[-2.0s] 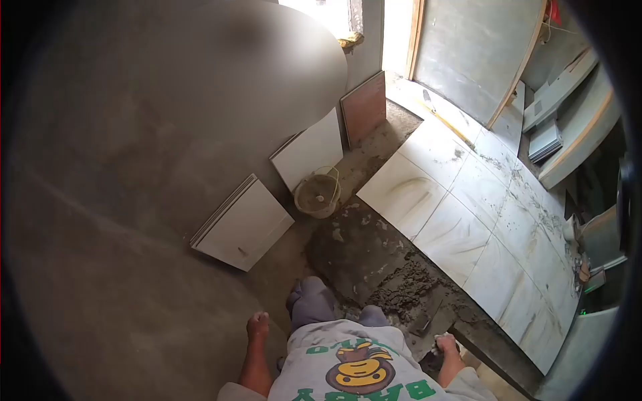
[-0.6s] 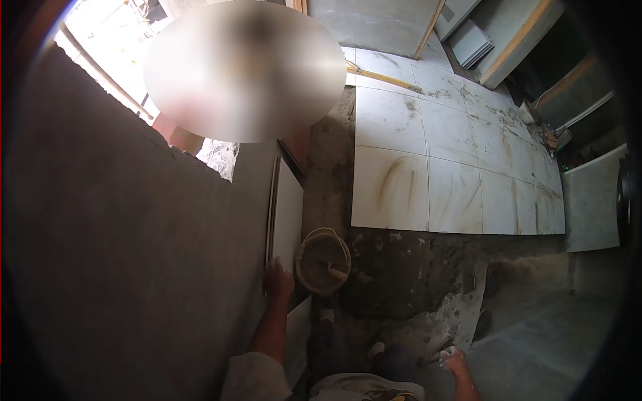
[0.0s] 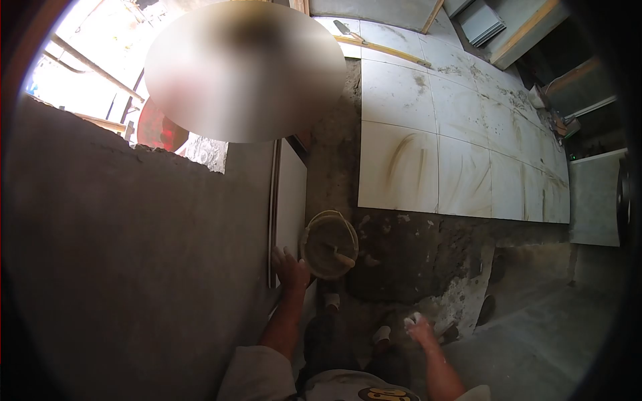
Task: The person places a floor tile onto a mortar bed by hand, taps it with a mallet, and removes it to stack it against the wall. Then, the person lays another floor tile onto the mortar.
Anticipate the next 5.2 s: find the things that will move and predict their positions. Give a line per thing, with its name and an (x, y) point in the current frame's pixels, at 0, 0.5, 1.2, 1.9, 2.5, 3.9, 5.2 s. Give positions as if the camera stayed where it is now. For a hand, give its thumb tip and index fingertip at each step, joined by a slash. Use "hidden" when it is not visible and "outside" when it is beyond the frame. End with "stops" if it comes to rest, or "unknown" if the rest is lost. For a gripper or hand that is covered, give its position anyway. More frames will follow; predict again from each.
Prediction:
large white square floor tile: (291, 206) (294, 207) (291, 204) (290, 207) (280, 228) (373, 295) (432, 332)
left hand: (302, 261)/(284, 248) (298, 260)/(283, 247) (293, 225)/(284, 232) (288, 224)/(281, 224) (279, 239)/(269, 239) (392, 333)/(385, 331) (396, 364)/(389, 364)
right hand: (406, 322)/(411, 322) (305, 247)/(315, 247) (370, 277)/(375, 280) (404, 325)/(408, 327) (402, 328)/(407, 326) (449, 329)/(452, 327) (488, 339)/(487, 337)

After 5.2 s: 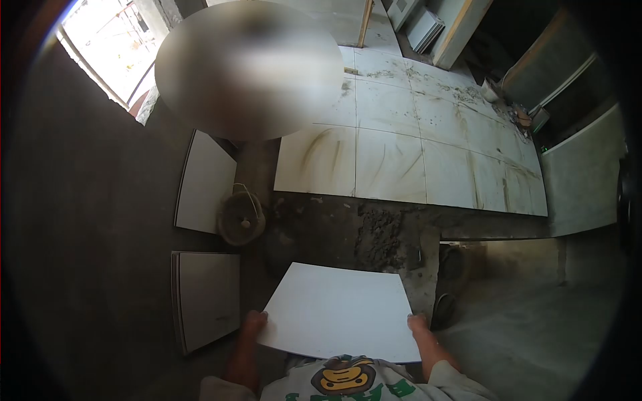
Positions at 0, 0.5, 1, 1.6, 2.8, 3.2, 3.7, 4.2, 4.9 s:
large white square floor tile: (339, 311) (357, 286) (355, 245) (318, 242) (312, 237) stops
left hand: (267, 318)/(263, 319) (285, 316)/(285, 328) (285, 272)/(288, 282) (267, 267)/(269, 272) (257, 259)/(261, 266) (258, 258)/(259, 263) (257, 258)/(257, 258) (258, 259)/(259, 261) (266, 258)/(264, 259)
right hand: (409, 322)/(410, 321) (423, 279)/(422, 278) (414, 237)/(415, 245) (362, 243)/(365, 249) (351, 243)/(354, 249) stops

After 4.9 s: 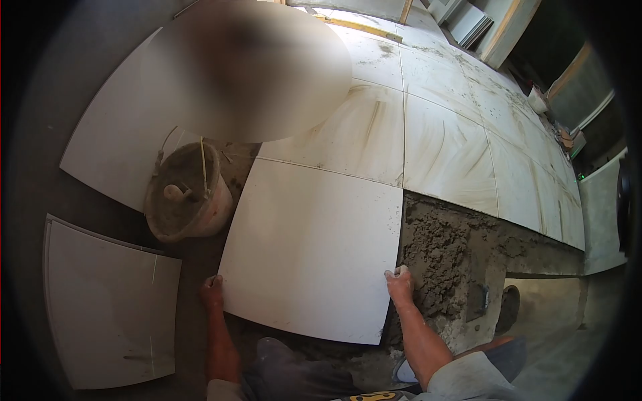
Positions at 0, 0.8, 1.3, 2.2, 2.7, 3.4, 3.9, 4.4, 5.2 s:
large white square floor tile: (315, 249) (315, 249) (314, 250) (293, 250) (294, 248) (314, 243) stops
rubber mallet with wooden handle: hidden hidden hidden hidden hidden hidden (449, 398) outside (487, 368)
left hand: (218, 278)/(216, 278) (219, 278)/(217, 278) (222, 272)/(218, 273) (251, 288)/(231, 277) (253, 288)/(233, 275) (248, 284)/(236, 272) (405, 256)/(393, 247) (415, 284)/(413, 281) (303, 254)/(278, 246)
right hand: (387, 273)/(395, 275) (387, 273)/(395, 275) (389, 252)/(397, 251) (269, 197)/(274, 166) unknown

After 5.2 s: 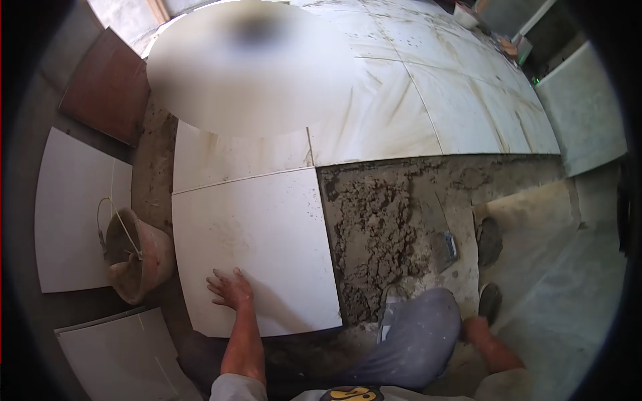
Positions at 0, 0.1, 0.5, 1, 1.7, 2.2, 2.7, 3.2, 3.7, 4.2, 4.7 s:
rubber mallet with wooden handle: (465, 329) (448, 273) (255, 178) (274, 244) (270, 254) (253, 265) (263, 255) (275, 247) (275, 247) (270, 245) (211, 205)
left hand: (237, 271)/(214, 271) (236, 269)/(213, 271) (235, 264)/(209, 271) (237, 263)/(210, 268) (225, 251)/(202, 244) (220, 251)/(201, 247) (221, 251)/(201, 243) stops
right hand: (461, 336)/(465, 330) (462, 293)/(466, 287) (301, 197)/(312, 195) (292, 269)/(305, 265) (295, 277)/(307, 272) (292, 278)/(301, 273) (291, 274)/(304, 269) (286, 273)/(304, 271) (287, 275)/(305, 272) (285, 273)/(295, 259) (230, 245)/(243, 238)

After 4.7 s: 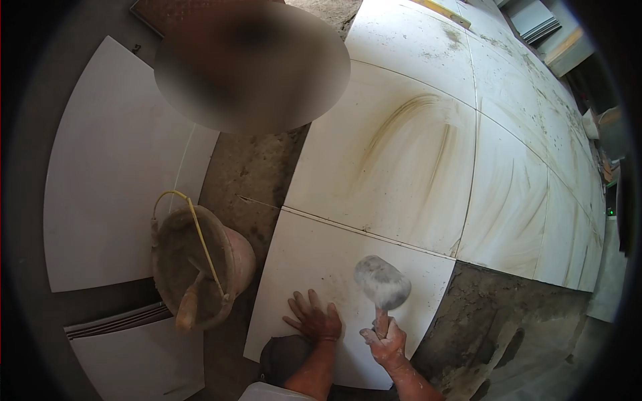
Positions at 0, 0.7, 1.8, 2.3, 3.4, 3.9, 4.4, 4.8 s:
rubber mallet with wooden handle: (382, 311) (349, 302) (324, 288) (322, 293) (335, 305) (345, 327) (381, 316) (379, 322)
right hand: (362, 333)/(375, 325) (345, 318)/(353, 317) (337, 316)/(348, 314) (333, 322)/(345, 320) (343, 321)/(353, 318) (356, 348)/(358, 330) (386, 336)/(385, 334) (375, 341)/(377, 344)

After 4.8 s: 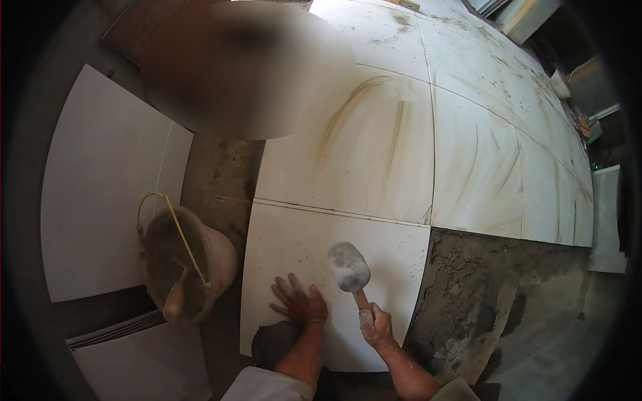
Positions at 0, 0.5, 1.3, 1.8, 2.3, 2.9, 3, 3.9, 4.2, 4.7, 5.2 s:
rubber mallet with wooden handle: (360, 296) (352, 300) (349, 288) (354, 285) (371, 319) (357, 310) (352, 329) (386, 361) (360, 309) (353, 316) (353, 313)
left hand: (312, 289)/(291, 275) (311, 289)/(289, 275) (311, 288)/(292, 277) (320, 327)/(301, 319) (320, 327)/(299, 318) (320, 327)/(300, 319) (320, 327)/(299, 319) (317, 329)/(296, 319) (317, 328)/(298, 319) stops
right hand: (359, 314)/(364, 319) (352, 316)/(360, 318) (352, 308)/(362, 314) (356, 308)/(359, 315) (363, 340)/(363, 342) (355, 337)/(359, 338) (349, 348)/(350, 354) (352, 384)/(347, 368) (361, 336)/(361, 342) (361, 338)/(370, 333) (362, 336)/(370, 333)

